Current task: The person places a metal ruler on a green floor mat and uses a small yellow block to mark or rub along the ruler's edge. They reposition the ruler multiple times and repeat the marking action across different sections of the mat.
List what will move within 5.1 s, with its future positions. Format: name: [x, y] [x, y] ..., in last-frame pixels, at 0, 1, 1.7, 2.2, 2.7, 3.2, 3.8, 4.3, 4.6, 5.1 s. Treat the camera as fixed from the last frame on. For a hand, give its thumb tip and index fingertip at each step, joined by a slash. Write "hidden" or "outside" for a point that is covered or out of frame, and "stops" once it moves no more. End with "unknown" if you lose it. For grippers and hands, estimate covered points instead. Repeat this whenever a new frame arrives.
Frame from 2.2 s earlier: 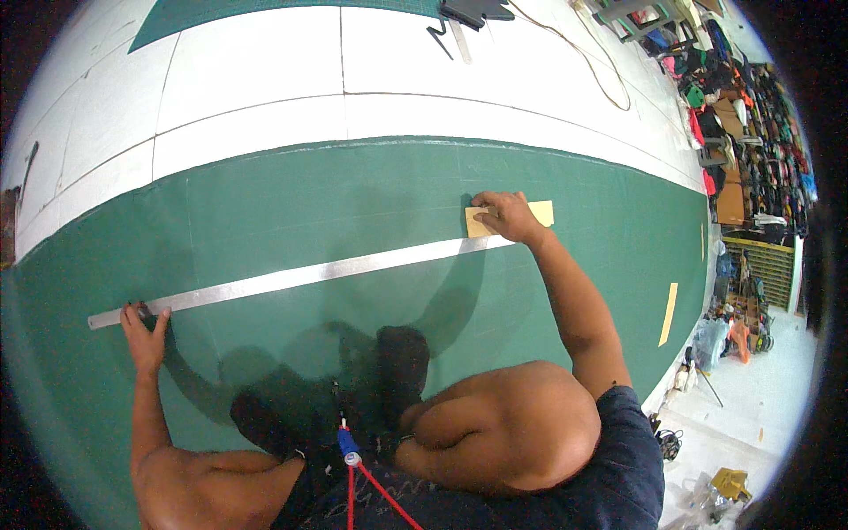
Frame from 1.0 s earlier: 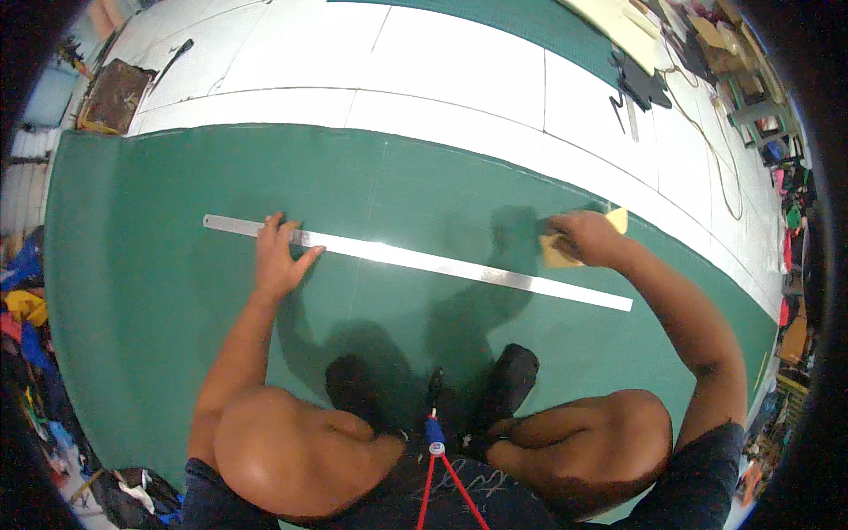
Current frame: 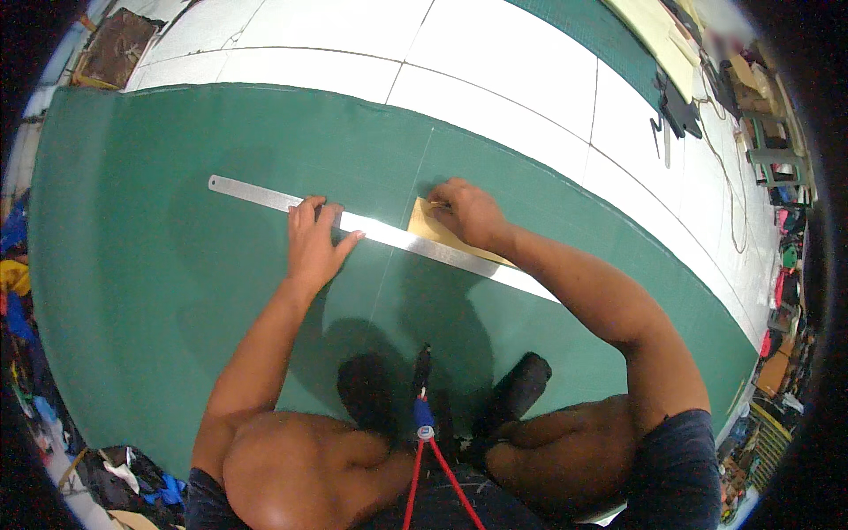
long metal ruler: [395, 237] [395, 237] [484, 267] [481, 268] [480, 268] [480, 267] [495, 270] [486, 269] [484, 267] [454, 257]
yellow cardboard template strip: [461, 238] [635, 282] [637, 306] [637, 307] [637, 307] [637, 306] [652, 287] stops
thin marking pen: [433, 201] hidden [625, 287] [625, 288] [627, 288] [627, 287] [626, 318] [624, 322] [622, 317] hidden
left hand: [358, 234]/[337, 209] [341, 232]/[322, 208] [333, 225]/[310, 200] [332, 226]/[307, 200] [333, 226]/[308, 201] [334, 227]/[310, 202] [333, 227]/[309, 201] [336, 227]/[312, 201] [337, 230]/[312, 205] [352, 234]/[327, 209]
right hand: [434, 212]/[432, 201] [622, 268]/[621, 265] [620, 291]/[620, 284] [620, 290]/[620, 282] [621, 289]/[621, 282] [620, 289]/[622, 284] [633, 313]/[621, 312] [619, 316]/[619, 314] [615, 312]/[617, 311] [505, 273]/[503, 266]

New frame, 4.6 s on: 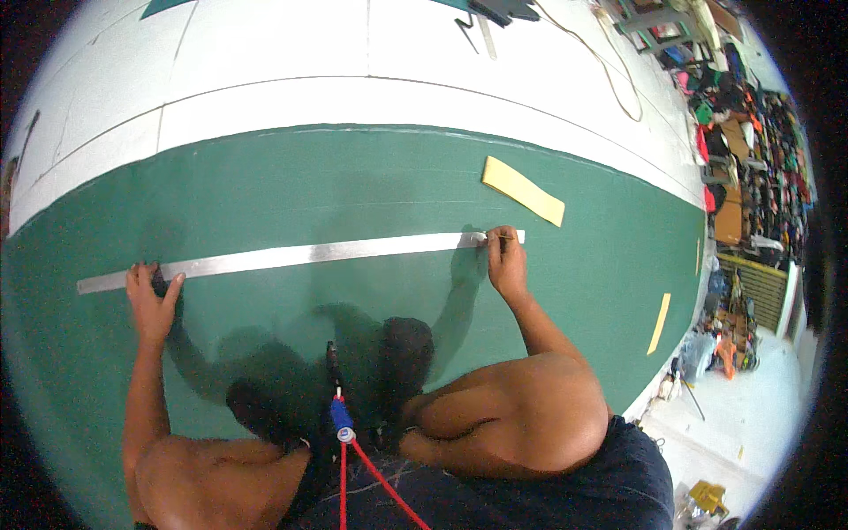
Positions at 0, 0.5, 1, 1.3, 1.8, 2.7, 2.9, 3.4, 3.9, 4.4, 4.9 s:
long metal ruler: [302, 254] [271, 258] [236, 264] [234, 263] [271, 259] [287, 256] [263, 259] [227, 259] [174, 267] [143, 274] [101, 284]
yellow cardboard template strip: [525, 191] [525, 191] [525, 191] [525, 191] [525, 191] [525, 191] [525, 191] [524, 186] [527, 203] [255, 155] [100, 245]
thin marking pen: [501, 238] hidden hidden hidden [428, 236] hidden hidden hidden hidden hidden hidden
left hand: [176, 279]/[151, 266] [185, 277]/[159, 266] [191, 277]/[163, 263] [191, 276]/[163, 262] [184, 278]/[159, 267] [155, 275]/[134, 268] [126, 282]/[104, 275] [149, 276]/[109, 272] [130, 278]/[102, 274] [92, 282]/[78, 282] [91, 287]/[80, 287]
right hand: [490, 236]/[493, 234] [324, 252]/[317, 245] [223, 259]/[219, 254] [226, 260]/[218, 254] [422, 240]/[424, 235] [452, 267]/[450, 245] [409, 270]/[400, 249] [509, 191]/[524, 164] [507, 188]/[518, 175] [234, 139]/[241, 130] [75, 243]/[77, 228]

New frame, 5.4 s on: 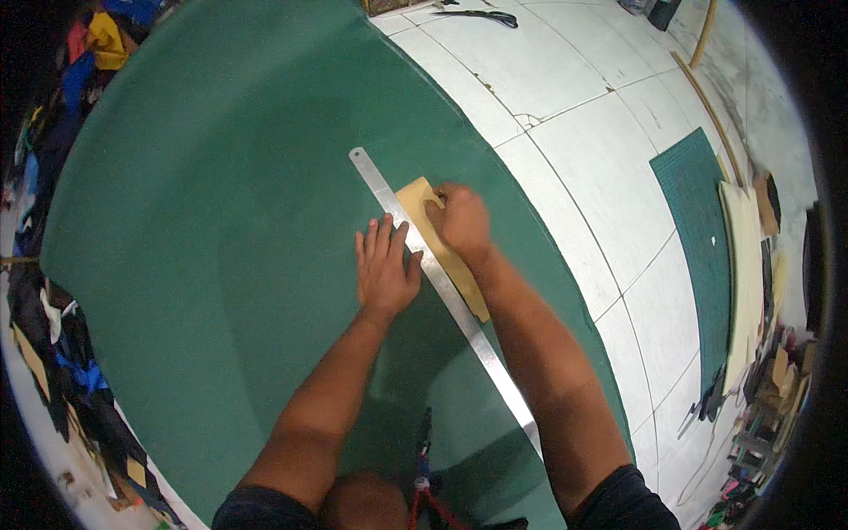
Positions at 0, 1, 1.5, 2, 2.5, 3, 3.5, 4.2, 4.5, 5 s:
long metal ruler: [448, 293] [448, 293] [448, 293] [472, 355] [459, 352] [450, 341] [442, 321] stops
yellow cardboard template strip: [444, 248] [435, 238] [479, 232] [555, 266] stops
thin marking pen: hidden hidden hidden hidden hidden hidden [573, 419] [544, 422] [529, 398] [468, 292]
left hand: [417, 254]/[402, 223] [417, 254]/[399, 223] [412, 250]/[397, 218] [403, 236]/[387, 204] [405, 237]/[383, 197] [407, 262]/[380, 200] [415, 271]/[382, 199] unknown
right hand: [429, 205]/[438, 193] [430, 205]/[438, 193] [480, 201]/[485, 191] [532, 440]/[546, 428] [528, 442]/[540, 431] [528, 441]/[540, 430] [563, 430]/[565, 422] [541, 426]/[545, 418] [528, 403]/[532, 394] [416, 208]/[417, 206]

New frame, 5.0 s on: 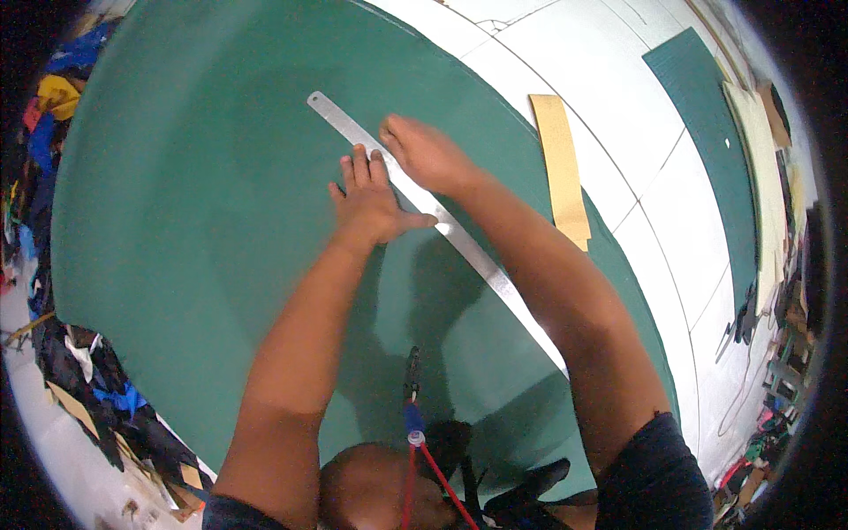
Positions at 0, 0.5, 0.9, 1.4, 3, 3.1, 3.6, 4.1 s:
yellow cardboard template strip: [562, 170] [562, 170] [562, 170] [562, 170] [545, 170] [553, 173] [641, 371] [619, 455]
thin marking pen: [464, 215] [356, 108] [492, 227] [607, 364] hidden hidden hidden hidden
left hand: [427, 226]/[370, 152] [426, 227]/[369, 153] [427, 224]/[368, 151] [408, 209]/[355, 140] [530, 217]/[535, 189] [537, 223]/[540, 201] [647, 367]/[640, 350] [573, 500]/[587, 481]
right hand: [387, 137]/[389, 135] [357, 108]/[358, 105] [386, 145]/[385, 139] [606, 381]/[605, 367] [547, 496]/[551, 492] [567, 480]/[570, 476] [623, 458]/[609, 441] [600, 441]/[603, 423]

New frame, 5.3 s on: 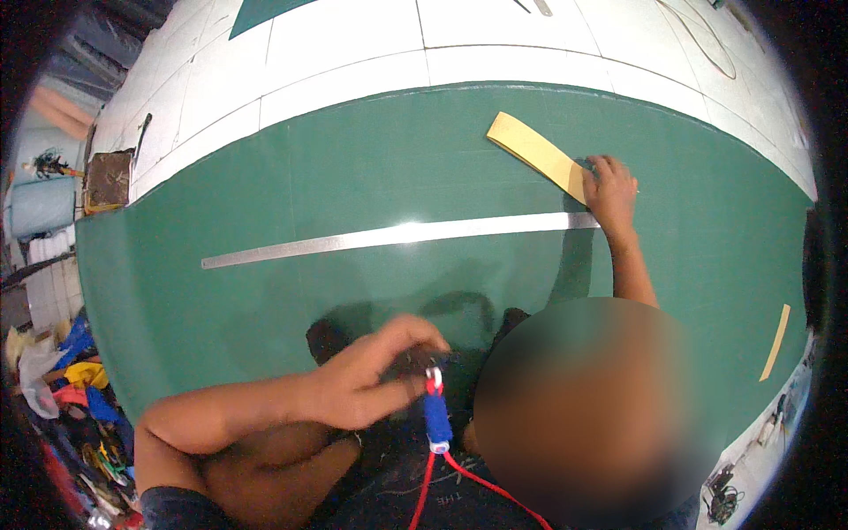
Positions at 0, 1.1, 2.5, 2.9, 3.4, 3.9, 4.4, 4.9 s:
long metal ruler: [413, 232] [413, 232] [413, 232] [426, 234] [416, 237] [420, 234] [430, 227] [425, 228]
yellow cardboard template strip: [556, 162] [556, 163] [556, 163] [556, 163] [577, 156] [598, 188] [608, 186] [613, 197]
left hand: [424, 385]/[443, 352] [484, 490]/[515, 482] [362, 364]/[381, 332] [276, 255]/[258, 239] [294, 253]/[273, 238] stops
right hand: [589, 173]/[593, 160] [551, 202]/[555, 189] [545, 196]/[555, 187] [533, 115]/[539, 105] [540, 171]/[546, 129] [561, 177]/[567, 165] [568, 193]/[561, 177] [557, 195]/[557, 180]

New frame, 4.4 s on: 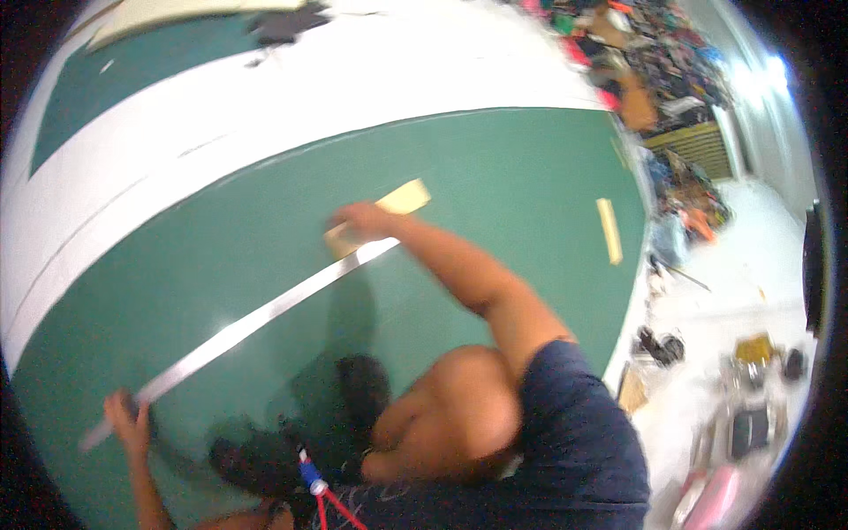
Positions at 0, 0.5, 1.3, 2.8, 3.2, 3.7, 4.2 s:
large green fabric sheet: [398, 291] [398, 291] [398, 291] [493, 253] [491, 259] [476, 256] [472, 238]
left hand: [143, 402]/[125, 390] [143, 401]/[127, 392] [142, 398]/[124, 388] [78, 282]/[70, 281] [93, 272]/[85, 272] [100, 277]/[94, 277] [83, 251]/[81, 256]
right hand: [349, 239]/[338, 228] [340, 246]/[335, 232] [339, 243]/[335, 227] [376, 137]/[375, 138] [353, 152]/[345, 140] [341, 163]/[340, 154] [318, 148]/[323, 148]

